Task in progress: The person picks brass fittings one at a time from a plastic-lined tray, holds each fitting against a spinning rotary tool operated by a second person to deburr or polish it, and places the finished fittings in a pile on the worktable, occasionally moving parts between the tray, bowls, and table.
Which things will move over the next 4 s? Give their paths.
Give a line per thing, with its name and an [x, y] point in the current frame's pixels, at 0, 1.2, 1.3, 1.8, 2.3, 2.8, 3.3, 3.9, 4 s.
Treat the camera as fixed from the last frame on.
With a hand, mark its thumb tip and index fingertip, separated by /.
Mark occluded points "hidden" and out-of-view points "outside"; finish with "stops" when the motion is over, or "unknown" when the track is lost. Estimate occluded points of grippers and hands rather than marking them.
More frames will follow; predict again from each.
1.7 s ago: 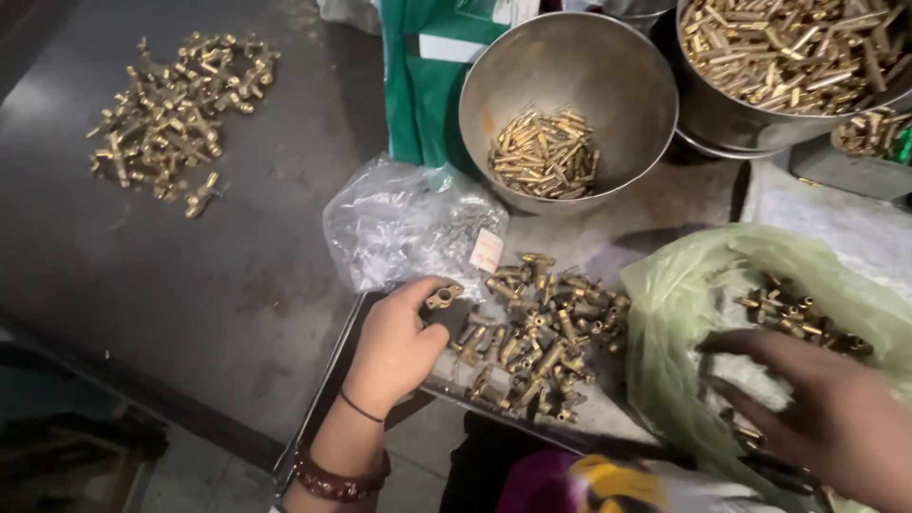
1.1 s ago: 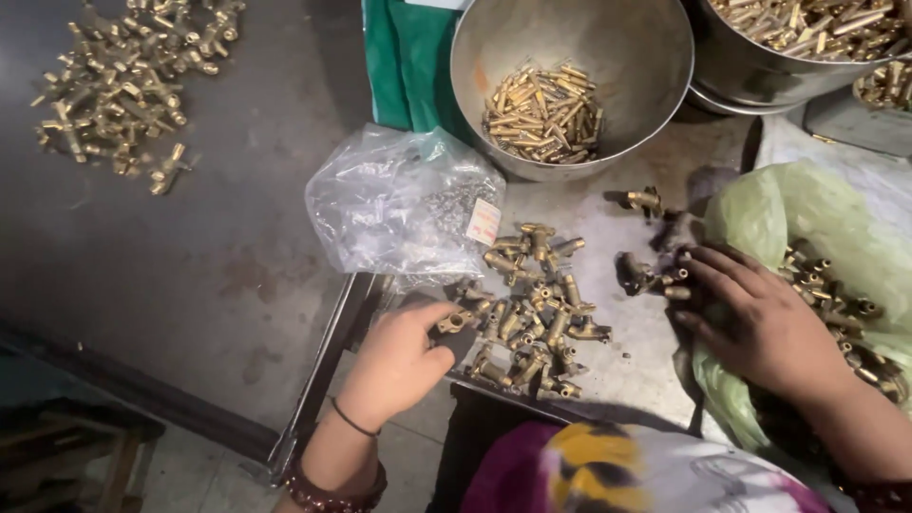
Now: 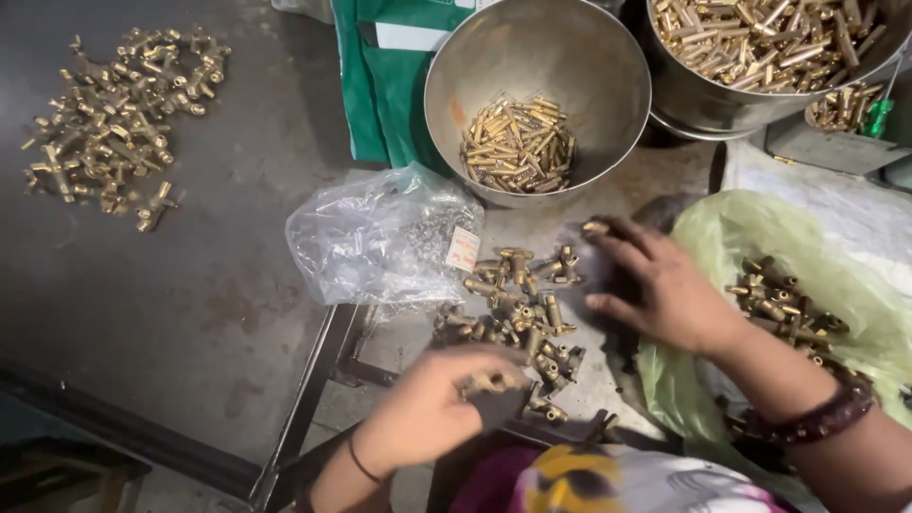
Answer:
brass fitting with oval flange: [489, 382] [498, 348] [495, 346] [471, 342] [430, 255] [478, 310] [515, 333] [532, 322] [505, 313]
heap of brass fittings: [516, 321] [536, 322] [536, 323] [527, 325] [527, 325] [528, 323] [537, 325] [545, 346] [546, 351]
left hand: [508, 408]/[525, 384] [475, 361]/[498, 324] [475, 366]/[506, 330] [452, 359]/[475, 314] [459, 267]/[462, 243] [497, 326]/[501, 307] [507, 351]/[531, 301] [519, 343]/[528, 318] [508, 336]/[518, 307]
right hand: [594, 306]/[597, 230] [590, 380]/[566, 349] [597, 388]/[563, 363] [629, 332]/[625, 281] [632, 344]/[627, 307] [553, 346]/[547, 322] [585, 365]/[579, 333] [628, 425]/[618, 402] [635, 422]/[627, 397]

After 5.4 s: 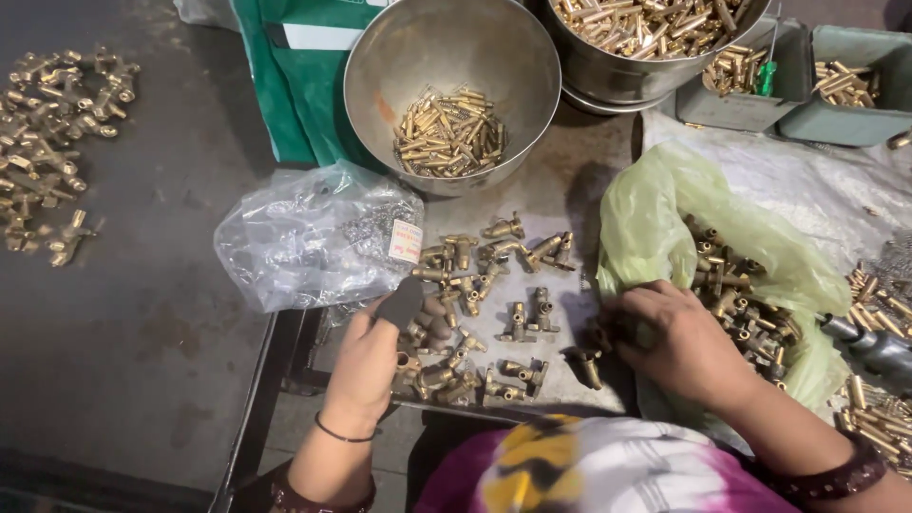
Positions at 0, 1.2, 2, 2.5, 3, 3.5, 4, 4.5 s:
light green plastic bag of fittings: [717, 285] [707, 272] [707, 272] [707, 272] [707, 272] [706, 273] [712, 286] [704, 309]
steel bowl with a few brass pins: [452, 90] [452, 90] [479, 132] [476, 133] [465, 113] [467, 96] stops
heap of brass fittings: [477, 313] [492, 338] [513, 322] [510, 331] [511, 321] [451, 295] [466, 311] [461, 316]
left hand: [406, 291]/[436, 315] [473, 274]/[465, 201] [476, 297]/[470, 217] [479, 301]/[472, 217] [479, 283]/[468, 181] [559, 317]/[575, 269] [581, 365]/[578, 313] [494, 331]/[499, 290]
right hand: [620, 351]/[611, 306] [528, 330]/[510, 288] [529, 295]/[515, 250] [527, 320]/[499, 261] [569, 302]/[551, 262] [628, 300]/[605, 269] [624, 324]/[612, 280] [691, 369]/[678, 327]

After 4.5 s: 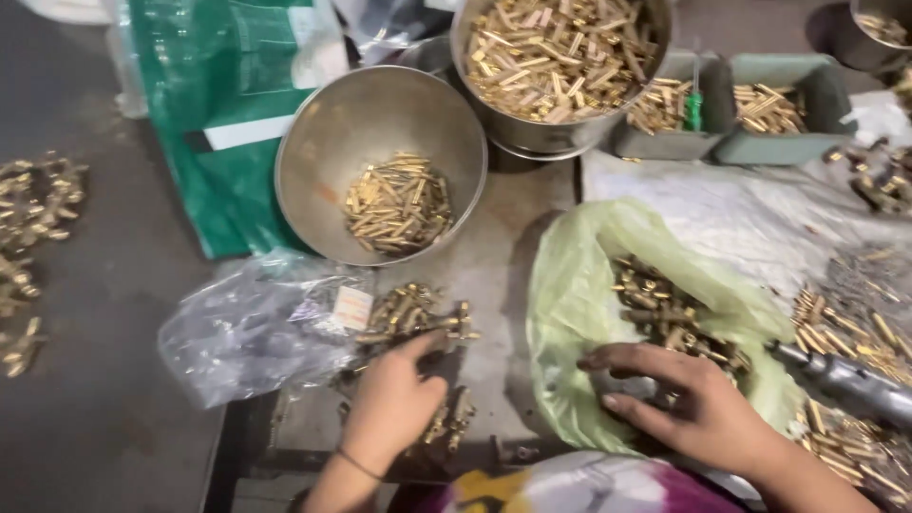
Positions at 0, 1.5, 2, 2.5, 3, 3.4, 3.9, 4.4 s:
gray rotary power tool: [852, 385] [852, 385] [852, 385] [883, 377] stops
light green plastic bag of fittings: [656, 331] [638, 340] [634, 336] [652, 341] [645, 343] [643, 336] [642, 340] [644, 355]
brass fitting: hidden hidden hidden hidden [529, 443] [529, 443] [530, 436] [479, 387]
left hand: [436, 380]/[442, 337] [596, 408]/[613, 359] [628, 485]/[631, 450] [627, 503]/[640, 474] [512, 385]/[522, 349] [502, 378]/[516, 348] [510, 471]/[520, 448] [467, 392]/[495, 378]
right hand: [621, 404]/[607, 363] outside outside outside [712, 487]/[695, 444] [699, 470]/[686, 423] [730, 481]/[723, 433] [698, 434]/[694, 400]

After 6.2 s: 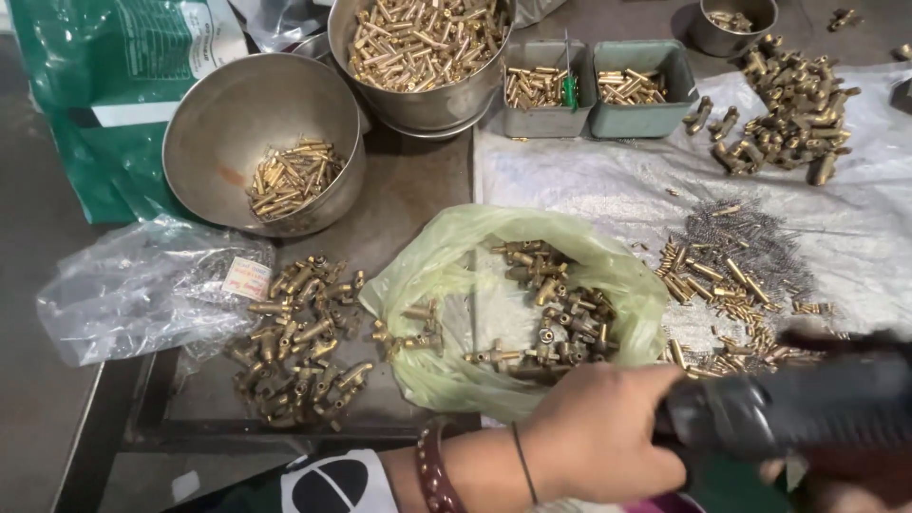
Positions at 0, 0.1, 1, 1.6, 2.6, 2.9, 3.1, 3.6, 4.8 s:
gray rotary power tool: [805, 408] [811, 475] [781, 484] [756, 491] [768, 445] [771, 423] [771, 423] [763, 428] [623, 511]
brass fitting: hidden hidden hidden [505, 364] [491, 396] [493, 399] [495, 402] [491, 375] hidden
left hand: [673, 464]/[668, 418] [667, 494]/[676, 439] [488, 376]/[500, 347] [513, 324]/[522, 355] [509, 352]/[561, 385] [514, 359]/[571, 385] [517, 372]/[572, 381] [501, 323]/[546, 351] [501, 343]/[517, 332]
right hand: [868, 470]/[845, 417] [799, 468]/[767, 419] unknown

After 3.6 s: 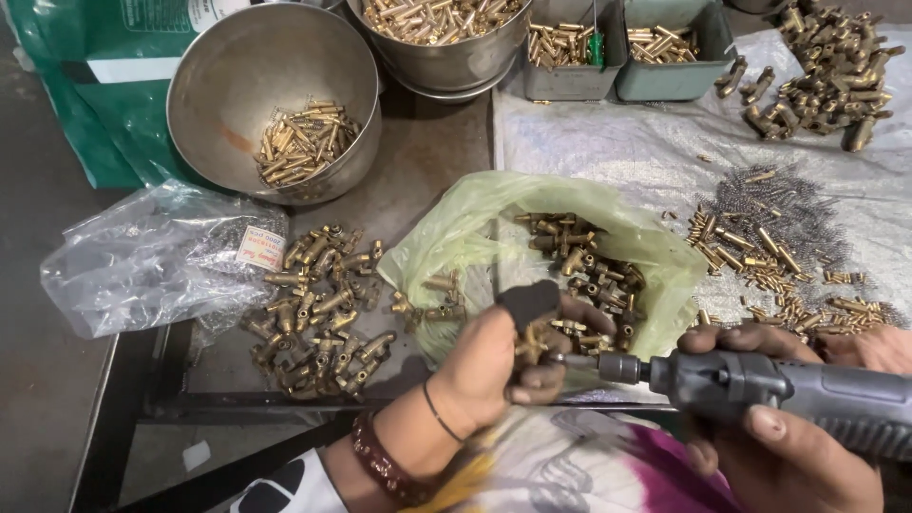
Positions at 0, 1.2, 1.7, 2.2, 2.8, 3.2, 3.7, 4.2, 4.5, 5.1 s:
gray rotary power tool: [798, 396] [662, 482] [651, 477] [686, 489] [711, 478] [748, 462] [785, 445] [768, 444] [765, 444] [774, 423]
brass fitting: hidden hidden hidden hidden [520, 326] [537, 327] [515, 310] [519, 335] [537, 334] [537, 337]
left hand: [544, 289]/[591, 319] [534, 311]/[549, 300] [437, 261]/[448, 229] [549, 277]/[555, 226] [533, 281]/[542, 299] [547, 292]/[568, 325] [527, 321]/[537, 303] [527, 303]/[555, 318] [545, 288]/[574, 334] [537, 287]/[568, 315]
right hand: [766, 426]/[735, 351] [622, 475]/[601, 447] [588, 490]/[586, 439] [621, 477]/[608, 442] [620, 476]/[639, 422] [653, 454]/[689, 397] [687, 456]/[717, 385] [667, 453]/[694, 380] [665, 459]/[692, 388] [687, 452]/[704, 369]

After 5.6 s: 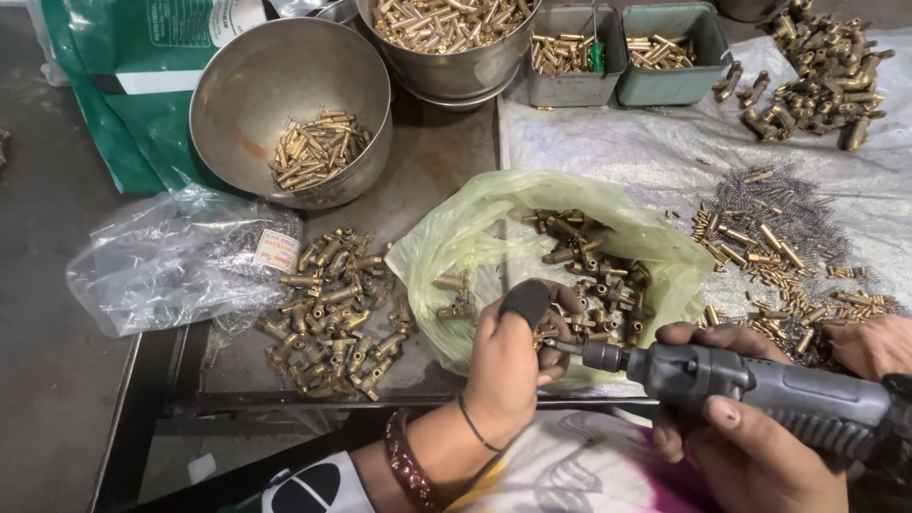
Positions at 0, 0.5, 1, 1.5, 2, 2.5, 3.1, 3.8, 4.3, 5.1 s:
gray rotary power tool: [777, 393] [772, 392] [736, 383] [693, 390] [674, 384] [663, 454] [718, 449] [774, 455] [767, 451] [785, 377]
brass fitting: [544, 338] [539, 340] [417, 260] [244, 135] hidden hidden hidden hidden hidden hidden
brass fitting: hidden hidden hidden hidden hidden hidden [545, 301] [581, 319] stops
left hand: [536, 287]/[571, 310] [529, 278]/[566, 313] [397, 198]/[442, 238] [203, 88]/[261, 113] [319, 133]/[320, 145] [554, 284]/[564, 256] [549, 274]/[567, 260] [578, 272]/[605, 264] [568, 292]/[592, 270] [556, 280]/[568, 253]
right hand: [725, 411]/[711, 340] [716, 407]/[706, 338] [704, 406]/[713, 346] [684, 395]/[675, 355] [727, 370]/[674, 356] [665, 463]/[624, 426] [655, 454]/[659, 401] [683, 453]/[728, 392] [675, 443]/[713, 388] [718, 380]/[717, 324]

